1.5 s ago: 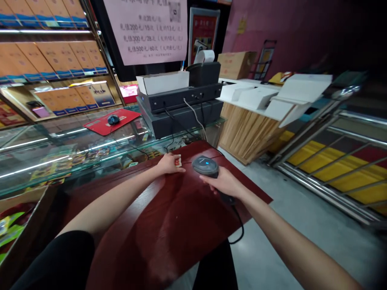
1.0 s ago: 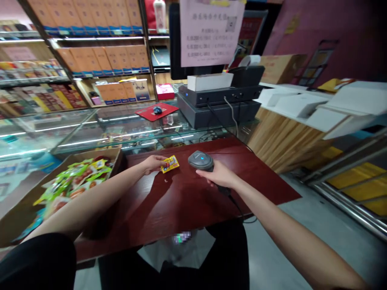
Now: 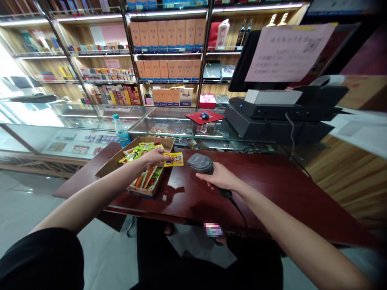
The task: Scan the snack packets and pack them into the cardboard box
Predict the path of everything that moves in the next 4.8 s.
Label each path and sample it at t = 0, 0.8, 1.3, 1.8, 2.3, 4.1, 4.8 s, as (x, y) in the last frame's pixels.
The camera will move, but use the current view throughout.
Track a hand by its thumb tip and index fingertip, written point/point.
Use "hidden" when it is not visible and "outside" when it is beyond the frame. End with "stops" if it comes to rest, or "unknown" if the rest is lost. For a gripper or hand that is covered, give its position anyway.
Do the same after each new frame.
grey handheld barcode scanner: (200, 164) (198, 168) (243, 168) (263, 179) (267, 178) (305, 132) (295, 147)
shallow cardboard box: (138, 164) (138, 166) (170, 169) (199, 166) (203, 168) (225, 145) (157, 156)
heap of assorted snack packets: (143, 161) (142, 163) (175, 166) (199, 165) (220, 158) stops
left hand: (175, 160)/(171, 156) (169, 183)/(165, 185) (196, 203)/(191, 203) (193, 197)/(194, 193) (174, 172)/(177, 152) (191, 133)/(188, 144) (132, 169)/(122, 154)
right hand: (196, 175)/(199, 172) (194, 179)/(197, 179) (234, 173)/(238, 180) (253, 184)/(255, 192) (256, 183)/(256, 188) (292, 132)/(286, 138) (285, 150)/(266, 144)

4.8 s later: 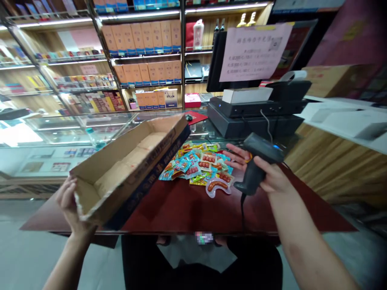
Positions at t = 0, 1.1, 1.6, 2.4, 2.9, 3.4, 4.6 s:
grey handheld barcode scanner: (261, 151) (248, 188) (240, 185) (230, 187) (210, 178) (198, 176) (189, 161)
shallow cardboard box: (133, 171) (135, 176) (129, 180) stops
blue snack packet: hidden hidden hidden (187, 169) (188, 165) (178, 156) (134, 167)
left hand: (104, 191)/(90, 175) (139, 206)/(133, 195) (164, 125)/(162, 124) (186, 174)/(191, 163) (187, 170)/(189, 159) (183, 157)/(178, 153) (144, 152)/(142, 148)
right hand: (253, 155)/(237, 148) (237, 196)/(230, 184) (229, 196)/(223, 183) (222, 197)/(215, 187) (202, 185)/(203, 184) (191, 184)/(195, 187) (182, 169)/(184, 165)

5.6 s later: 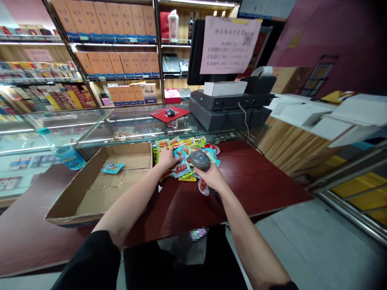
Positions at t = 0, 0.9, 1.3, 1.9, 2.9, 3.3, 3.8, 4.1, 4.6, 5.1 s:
grey handheld barcode scanner: (200, 160) (192, 167) (192, 167) (174, 162) (204, 162) (199, 165) (189, 170) (189, 170) (190, 168) (188, 166)
blue snack packet: (178, 155) (174, 149) (175, 145) (111, 162) (115, 186) stops
blue snack packet: hidden hidden hidden hidden (185, 169) (180, 161) (173, 152) (172, 151) (167, 145) (100, 176)
left hand: (182, 159)/(174, 150) (178, 152)/(175, 145) (179, 151)/(176, 145) (110, 151)/(108, 144) (184, 179)/(190, 164) (181, 162)/(180, 158) (175, 151)/(168, 152) (175, 151)/(168, 149) (171, 145)/(164, 142) (108, 146)/(106, 144)
right hand: (194, 168)/(195, 162) (189, 175)/(190, 174) (189, 175)/(190, 172) (170, 172)/(171, 168) (200, 170)/(202, 165) (195, 173)/(196, 169) (186, 179)/(186, 176) (186, 178)/(187, 176) (186, 177)/(189, 177) (184, 174)/(187, 175)

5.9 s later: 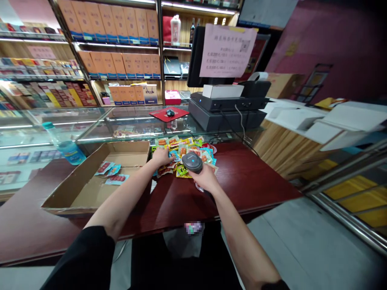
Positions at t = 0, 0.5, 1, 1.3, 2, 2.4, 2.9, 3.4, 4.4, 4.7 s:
grey handheld barcode scanner: (192, 163) (189, 165) (185, 166) stops
blue snack packet: (172, 155) (170, 150) (171, 150) (170, 150) (109, 173) stops
blue snack packet: hidden hidden hidden hidden hidden hidden (160, 153) (163, 147) stops
left hand: (176, 159)/(169, 154) (175, 152)/(169, 147) (173, 150)/(169, 146) (173, 150)/(169, 147) (115, 145)/(113, 144) (151, 148)/(149, 148) (170, 160)/(162, 157) (168, 151)/(164, 149) (167, 149)/(163, 146) (167, 148)/(163, 146)
right hand: (189, 170)/(190, 168) (186, 173)/(187, 170) (182, 175)/(183, 171) (183, 175)/(183, 171) (180, 172)/(184, 174) (180, 171)/(184, 172) (181, 172)/(183, 169) (180, 172)/(181, 167) (179, 174)/(180, 172) (179, 174)/(180, 171)

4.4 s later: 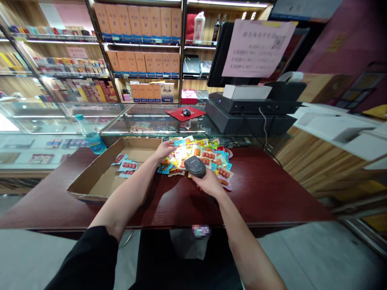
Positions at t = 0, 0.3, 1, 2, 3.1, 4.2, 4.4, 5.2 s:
grey handheld barcode scanner: (195, 167) (196, 166) (195, 164) (205, 164) (202, 166) (201, 166) (199, 165) (211, 163)
blue snack packet: (180, 144) (180, 144) (139, 169) stops
yellow snack packet: hidden hidden hidden hidden (181, 154) (180, 148) (155, 139) hidden
left hand: (182, 148)/(178, 145) (182, 147)/(177, 144) (131, 141)/(127, 139) unknown
right hand: (192, 174)/(193, 173) (192, 174)/(193, 171) (191, 173)/(194, 173) (200, 172)/(202, 173) (197, 173)/(199, 174) (196, 174)/(199, 175) (195, 173)/(198, 174) (206, 172)/(208, 169)

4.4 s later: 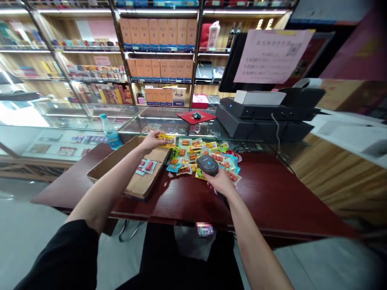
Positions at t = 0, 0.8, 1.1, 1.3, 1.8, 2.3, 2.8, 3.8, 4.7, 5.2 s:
grey handheld barcode scanner: (207, 165) (219, 165) (228, 166) (229, 167) (218, 167) (198, 164) (199, 164) (201, 164) (218, 165) (218, 166)
yellow snack packet: hidden hidden hidden hidden (192, 150) (182, 152) (181, 153) (176, 146) (153, 161) (153, 161)
left hand: (169, 143)/(166, 136) (195, 149)/(192, 145) (209, 157)/(212, 154) (215, 166)/(221, 157) (194, 156)/(190, 155) (183, 158)/(182, 154) (182, 157)/(180, 153) (177, 151)/(172, 146) (193, 165)/(194, 157) (192, 160)/(193, 159)
right hand: (203, 172)/(205, 174) (214, 172)/(216, 170) (222, 173)/(224, 173) (223, 173)/(225, 172) (213, 174)/(215, 173) (193, 172)/(195, 172) (195, 172)/(196, 173) (196, 171)/(200, 173) (213, 171)/(215, 170) (214, 174)/(215, 173)

